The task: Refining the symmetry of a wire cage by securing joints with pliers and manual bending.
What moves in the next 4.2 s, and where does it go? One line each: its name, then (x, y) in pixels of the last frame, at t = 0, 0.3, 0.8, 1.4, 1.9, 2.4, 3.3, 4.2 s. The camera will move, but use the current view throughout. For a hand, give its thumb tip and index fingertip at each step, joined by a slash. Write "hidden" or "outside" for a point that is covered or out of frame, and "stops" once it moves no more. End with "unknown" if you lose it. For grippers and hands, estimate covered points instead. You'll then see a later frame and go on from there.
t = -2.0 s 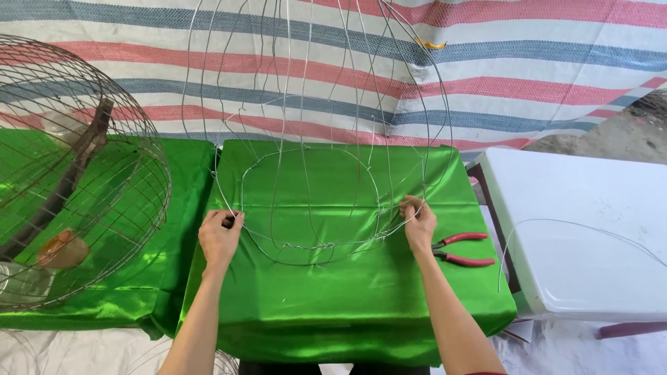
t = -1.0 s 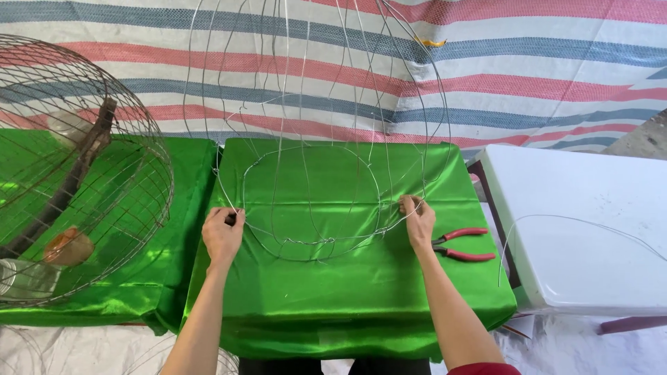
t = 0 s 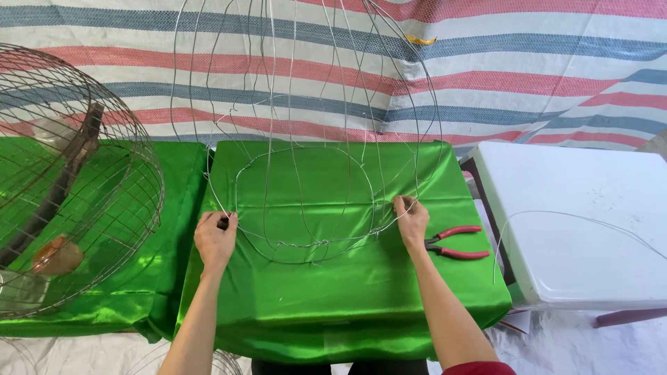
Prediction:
silver wire cage frame: (306, 129) (308, 129) (310, 128) (312, 128) (314, 126) (318, 120) stops

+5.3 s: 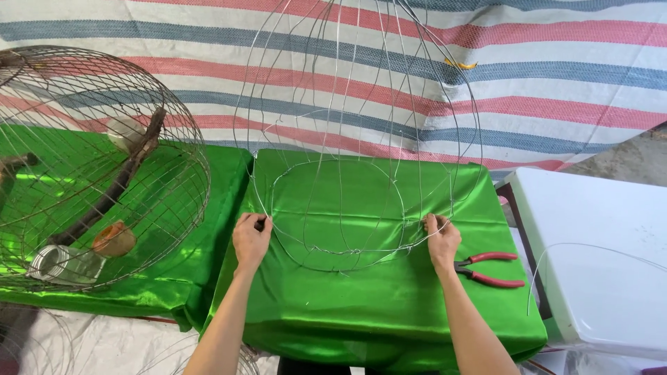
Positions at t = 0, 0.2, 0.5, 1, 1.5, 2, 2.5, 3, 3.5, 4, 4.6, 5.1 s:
silver wire cage frame: (354, 133) (354, 134) (352, 136) (345, 135) (344, 139) (344, 141) (345, 139) (345, 140) (347, 138) (358, 128) (370, 129) (368, 134)
left hand: (269, 219)/(265, 220) (269, 220)/(265, 220) (269, 218)/(265, 220) (269, 222)/(265, 222) (271, 226)/(268, 225) (271, 223)/(267, 223) (271, 224)/(267, 224) (271, 223)/(267, 224) (272, 223)/(268, 224) (273, 217)/(270, 219) (282, 208)/(276, 209) (283, 208)/(277, 208)
right hand: (428, 215)/(427, 216) (428, 215)/(427, 217) (428, 214)/(427, 216) (425, 219)/(428, 209) (434, 209)/(428, 187) (455, 189)/(451, 175) (440, 181)/(432, 173) (455, 167)/(451, 160) (441, 169)/(442, 161) (456, 164)/(452, 158) (465, 168)/(462, 161) (459, 173)/(457, 169)

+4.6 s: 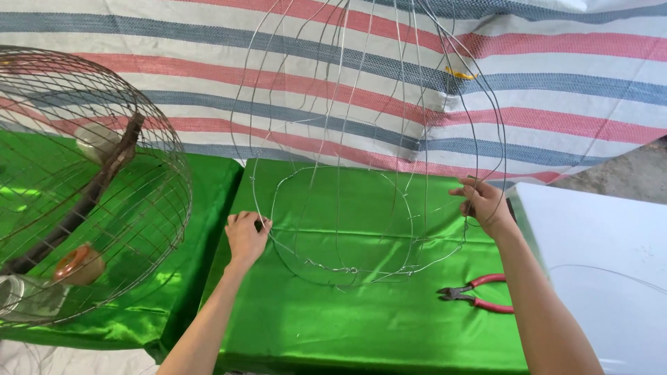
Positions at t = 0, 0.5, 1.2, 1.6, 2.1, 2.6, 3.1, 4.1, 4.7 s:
silver wire cage frame: (365, 142) (363, 147) (347, 146) (350, 143) (344, 159) (343, 165) (354, 165) stops
left hand: (269, 225)/(263, 225) (270, 224)/(264, 224) (265, 225)/(259, 224) (256, 213)/(253, 212) (257, 207)/(253, 207) (258, 204)/(255, 206) (257, 209)/(254, 210) (260, 215)/(255, 216) (259, 219)/(253, 220)
right hand: (465, 186)/(461, 178) (458, 192)/(457, 187) (459, 195)/(453, 190) (467, 205)/(457, 202) (465, 241)/(458, 231) (460, 243)/(455, 232) (458, 241)/(452, 233) (474, 274)/(457, 257) (424, 199)/(420, 187)

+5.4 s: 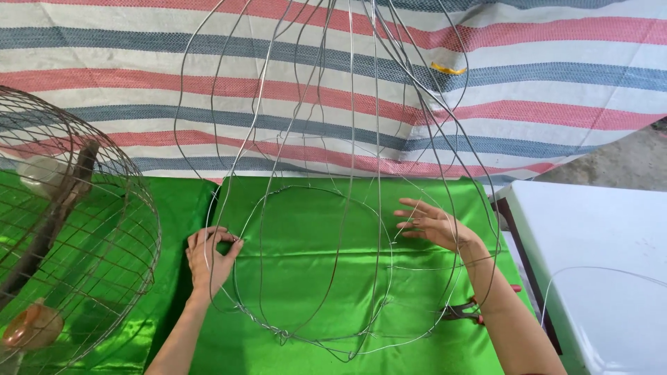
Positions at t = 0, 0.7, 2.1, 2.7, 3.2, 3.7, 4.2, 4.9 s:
silver wire cage frame: (336, 177) (332, 181) (341, 193) (342, 197) (344, 199) (353, 199) (364, 202) (373, 197)
left hand: (240, 242)/(234, 244) (239, 245)/(232, 247) (250, 232)/(246, 232) (253, 234)/(248, 234) (254, 233)/(249, 233) (254, 232)/(251, 232) (254, 233)/(249, 233) (229, 214)/(230, 202)
right hand: (414, 223)/(402, 201) (392, 202)/(382, 195) (399, 223)/(396, 227) (394, 224)/(388, 224) (392, 222)/(392, 223) (397, 222)/(397, 222) stops

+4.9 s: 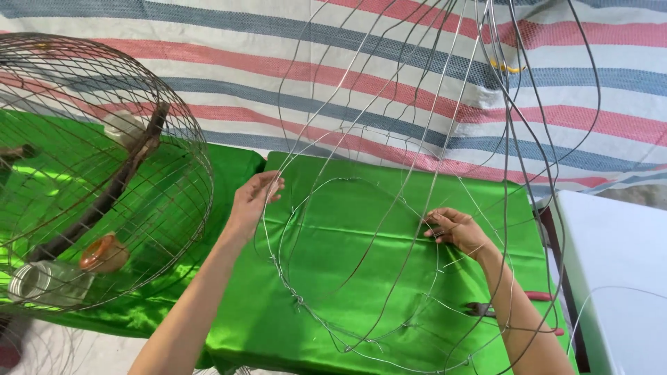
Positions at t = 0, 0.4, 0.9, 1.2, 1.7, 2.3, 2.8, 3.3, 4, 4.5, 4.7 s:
silver wire cage frame: (412, 187) (417, 182) (417, 182) (427, 182) (426, 182) (427, 180) (427, 181) (421, 182) (422, 184) (421, 184) (413, 185)
left hand: (273, 185)/(275, 174) (291, 216)/(289, 205) (295, 216)/(294, 211) (295, 213)/(293, 210) (295, 212)/(298, 206) (297, 205)/(296, 202) (298, 206)/(299, 201) (301, 205)/(300, 202) (299, 202)/(299, 200) (297, 201)/(299, 198) (295, 208)/(299, 202)

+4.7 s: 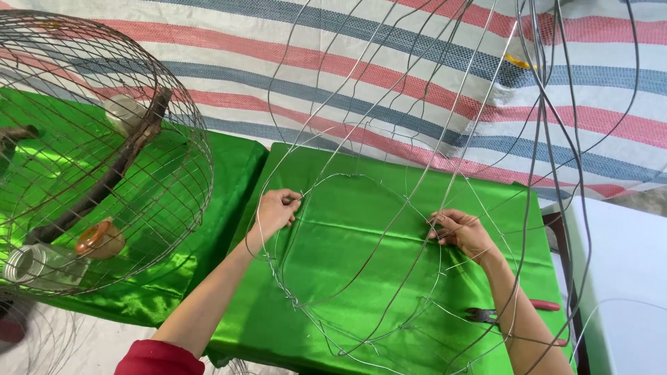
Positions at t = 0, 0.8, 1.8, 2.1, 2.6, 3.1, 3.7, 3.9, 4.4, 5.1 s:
silver wire cage frame: (419, 185) (421, 185) (425, 185) (425, 185) (419, 192) (403, 196) (389, 188) (403, 187) stops
left hand: (297, 204)/(301, 198) (300, 203)/(302, 194) (296, 197)/(297, 202) (291, 198)/(290, 207) (289, 209)/(287, 214) (291, 213)/(286, 215) (288, 209)/(284, 212) stops
right hand: (437, 216)/(434, 215) (438, 217)/(435, 216) (441, 215)/(437, 213) (441, 214)/(438, 211) (440, 212)/(439, 211) (439, 215)/(435, 213) (448, 201)/(440, 196) (473, 200)/(468, 192) (597, 266)/(578, 261) (539, 296)/(525, 283)

